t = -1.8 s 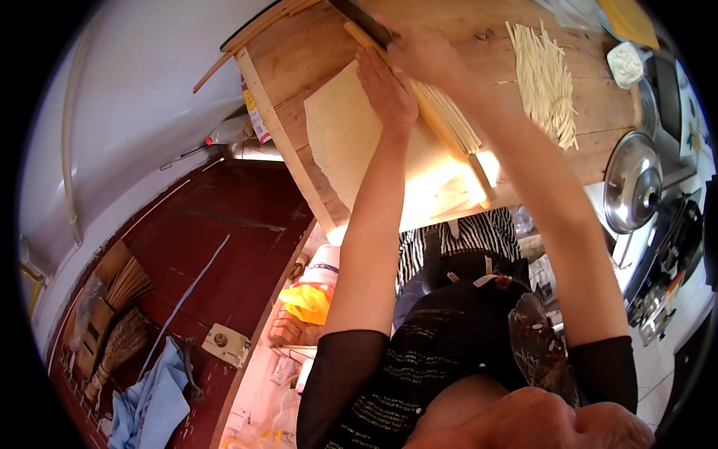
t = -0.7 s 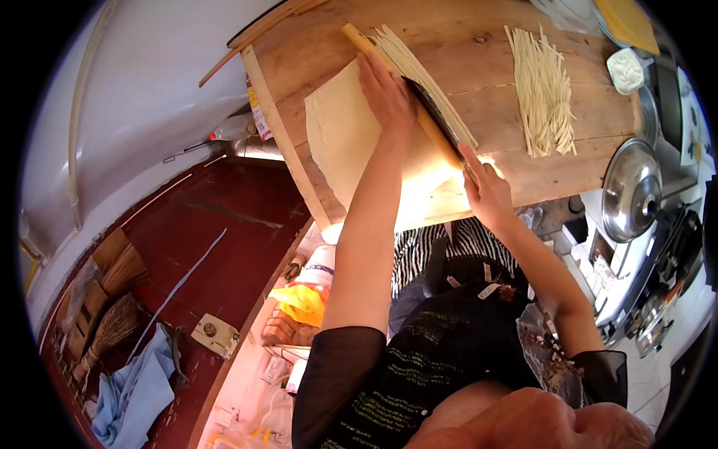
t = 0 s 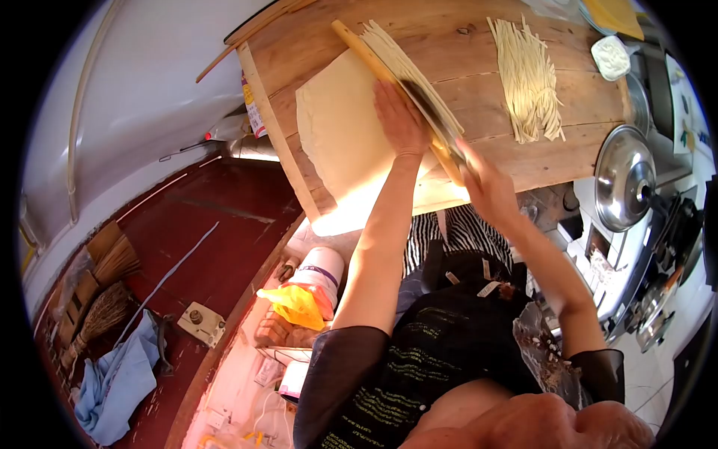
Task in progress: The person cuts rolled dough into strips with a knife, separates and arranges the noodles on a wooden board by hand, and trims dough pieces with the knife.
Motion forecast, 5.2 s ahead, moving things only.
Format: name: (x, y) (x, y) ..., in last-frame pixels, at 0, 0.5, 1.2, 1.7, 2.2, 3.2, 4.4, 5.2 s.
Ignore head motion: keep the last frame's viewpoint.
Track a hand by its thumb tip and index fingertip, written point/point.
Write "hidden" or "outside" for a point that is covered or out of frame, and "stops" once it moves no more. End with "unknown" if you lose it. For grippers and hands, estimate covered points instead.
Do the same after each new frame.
steel cleaver with wooden handle: (432, 119) (416, 102) (400, 66) (433, 130) (366, 53) (404, 97) (413, 114) (378, 57)
long wooden rolling pin: (408, 104) (406, 102) (405, 104) (404, 105) (394, 100) (398, 102) stops
left hand: (411, 102)/(384, 82) (399, 85)/(372, 67) (407, 102)/(380, 80) (404, 101)/(378, 80) (373, 65)/(347, 47) (393, 88)/(367, 70) (399, 103)/(372, 84) (397, 106)/(370, 85)
right hand: (466, 171)/(462, 139) (449, 159)/(445, 127) (434, 103)/(425, 70) (462, 189)/(460, 161) (399, 100)/(392, 71) (437, 156)/(434, 125) (444, 174)/(438, 142) (413, 92)/(403, 62)

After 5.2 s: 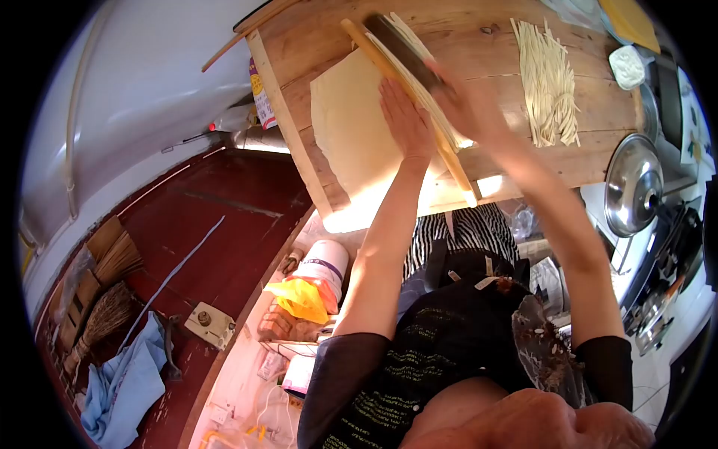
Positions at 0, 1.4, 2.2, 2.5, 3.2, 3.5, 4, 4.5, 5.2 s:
steel cleaver with wooden handle: (404, 53) (429, 103) (403, 83) (367, 31) (412, 102) (403, 86) (415, 88) (426, 123) (365, 25)
left hand: (418, 103)/(391, 80) (415, 107)/(387, 84) (382, 65)/(356, 47) (397, 83)/(369, 62) (409, 107)/(383, 86) (380, 65)/(353, 47) (407, 108)/(380, 84) (408, 107)/(381, 85) (391, 78)/(357, 55)
right hand: (439, 91)/(430, 59) (461, 159)/(458, 127) (437, 145)/(431, 112) (394, 47)/(386, 23) (447, 170)/(444, 137) (436, 149)/(431, 116) (447, 142)/(443, 108) (452, 185)/(450, 155) (394, 45)/(387, 18)

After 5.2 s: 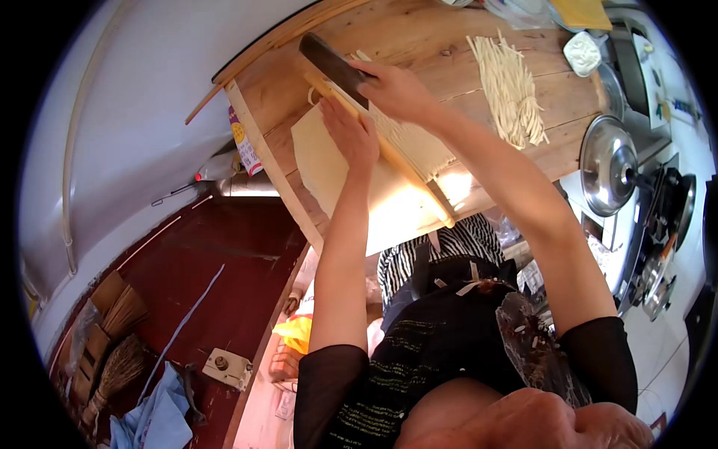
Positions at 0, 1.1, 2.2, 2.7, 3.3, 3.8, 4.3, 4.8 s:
steel cleaver with wooden handle: (335, 70) (565, 110) stops
bunch of cut noodles: (411, 135) (411, 135) (460, 47) (465, 92) stops
single noodle strand: hidden hidden (357, 45) (357, 45) (368, 28) (392, 12) (389, 12) hidden
left hand: (365, 115)/(331, 97) (475, 170)/(444, 153) (459, 71)/(481, 76) (476, 158)/(478, 164) (380, 54)/(357, 41) (474, 110)/(459, 99) (382, 24)/(365, 22) (457, 122)/(452, 125)
right hand: (364, 86)/(354, 60) (482, 133)/(477, 123) (473, 64)/(481, 63) (496, 166)/(497, 152) (526, 181)/(523, 170) (537, 171)/(533, 162) (550, 178)/(546, 172) (556, 154)/(557, 147)

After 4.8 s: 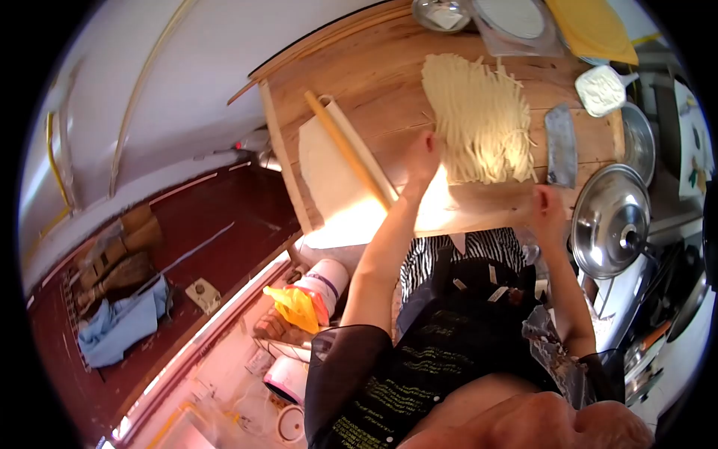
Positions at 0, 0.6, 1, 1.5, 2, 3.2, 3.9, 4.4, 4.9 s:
steel cleaver with wooden handle: (561, 148) (553, 164) (419, 159) (420, 173) (419, 170) (391, 180) (385, 171) (336, 77) (392, 182)
long wooden rolling pin: (350, 154) (365, 148) (367, 147) (375, 149) (371, 149) (374, 155) (363, 145) (362, 142) (370, 148)
left hand: (443, 139)/(440, 142) (376, 153)/(354, 136) (374, 139)/(345, 121) (375, 138)/(348, 120) (375, 141)/(349, 122) (367, 134)/(349, 115) (354, 118)/(337, 100) (357, 120)/(337, 102) (370, 144)/(350, 126)
right hand: (542, 194)/(547, 188) (529, 207)/(541, 209) (427, 211)/(439, 203) (427, 219)/(438, 201) (430, 220)/(438, 201) (409, 231)/(408, 207) (404, 225)/(401, 199) (341, 85)/(349, 71) (409, 234)/(408, 210)

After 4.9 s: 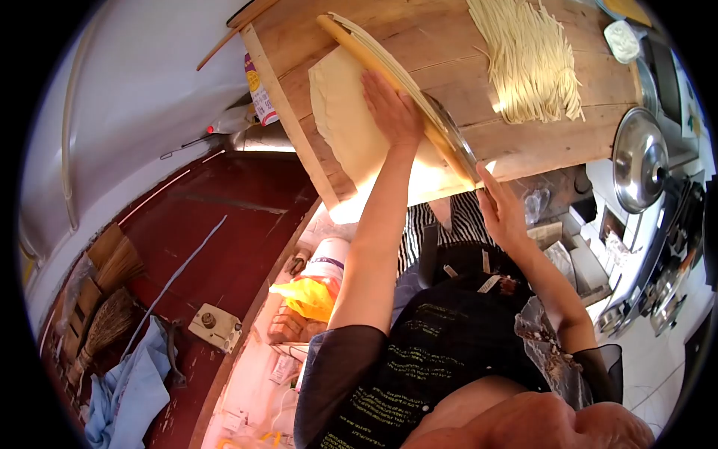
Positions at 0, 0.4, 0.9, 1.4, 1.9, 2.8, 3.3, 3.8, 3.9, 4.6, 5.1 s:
steel cleaver with wooden handle: (452, 131) (448, 138) (374, 60) (420, 91) (429, 118) (416, 99) (407, 101) (326, 16) (338, 19) (404, 99) (320, 17)
long wooden rolling pin: (407, 94) (405, 96) (393, 87) (401, 94) (401, 94) (398, 96) (391, 95) stops
left hand: (402, 92)/(372, 72) (403, 92)/(372, 72) (369, 58)/(341, 42) (405, 95)/(373, 76) (403, 95)/(372, 76) (405, 102)/(374, 82) (394, 88)/(365, 71) (379, 71)/(347, 51) (394, 89)/(362, 68) (393, 88)/(362, 70) (374, 69)/(341, 51)
right hand: (482, 194)/(481, 163) (477, 197)/(475, 168) (414, 116)/(404, 83) (457, 145)/(452, 112) (462, 182)/(459, 153) (456, 155)/(449, 121) (446, 159)/(440, 128) (348, 27)/(342, 7) (360, 32)/(353, 18) (444, 160)/(439, 128) (341, 26)/(335, 4)

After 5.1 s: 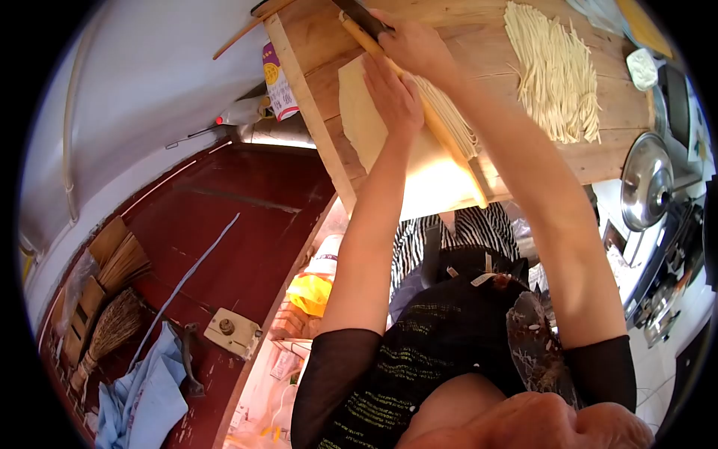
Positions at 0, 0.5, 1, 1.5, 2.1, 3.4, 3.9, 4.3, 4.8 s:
steel cleaver with wooden handle: (362, 17) (474, 169) (430, 106) (394, 45) (444, 123) (445, 138) (374, 55) (425, 95) (431, 118)
long wooden rolling pin: (424, 104) (428, 111) (418, 108) (420, 108) (422, 109) (415, 111) stops
left hand: (409, 77)/(377, 54) (428, 108)/(398, 86) (397, 67)/(367, 49) unknown
right hand: (384, 30)/(379, 5) (500, 227)/(502, 201) (460, 166)/(456, 136) (433, 81)/(421, 55) (472, 183)/(471, 153) (475, 196)/(471, 170) (408, 101)/(399, 70) (460, 144)/(452, 111) (462, 180)/(458, 150)

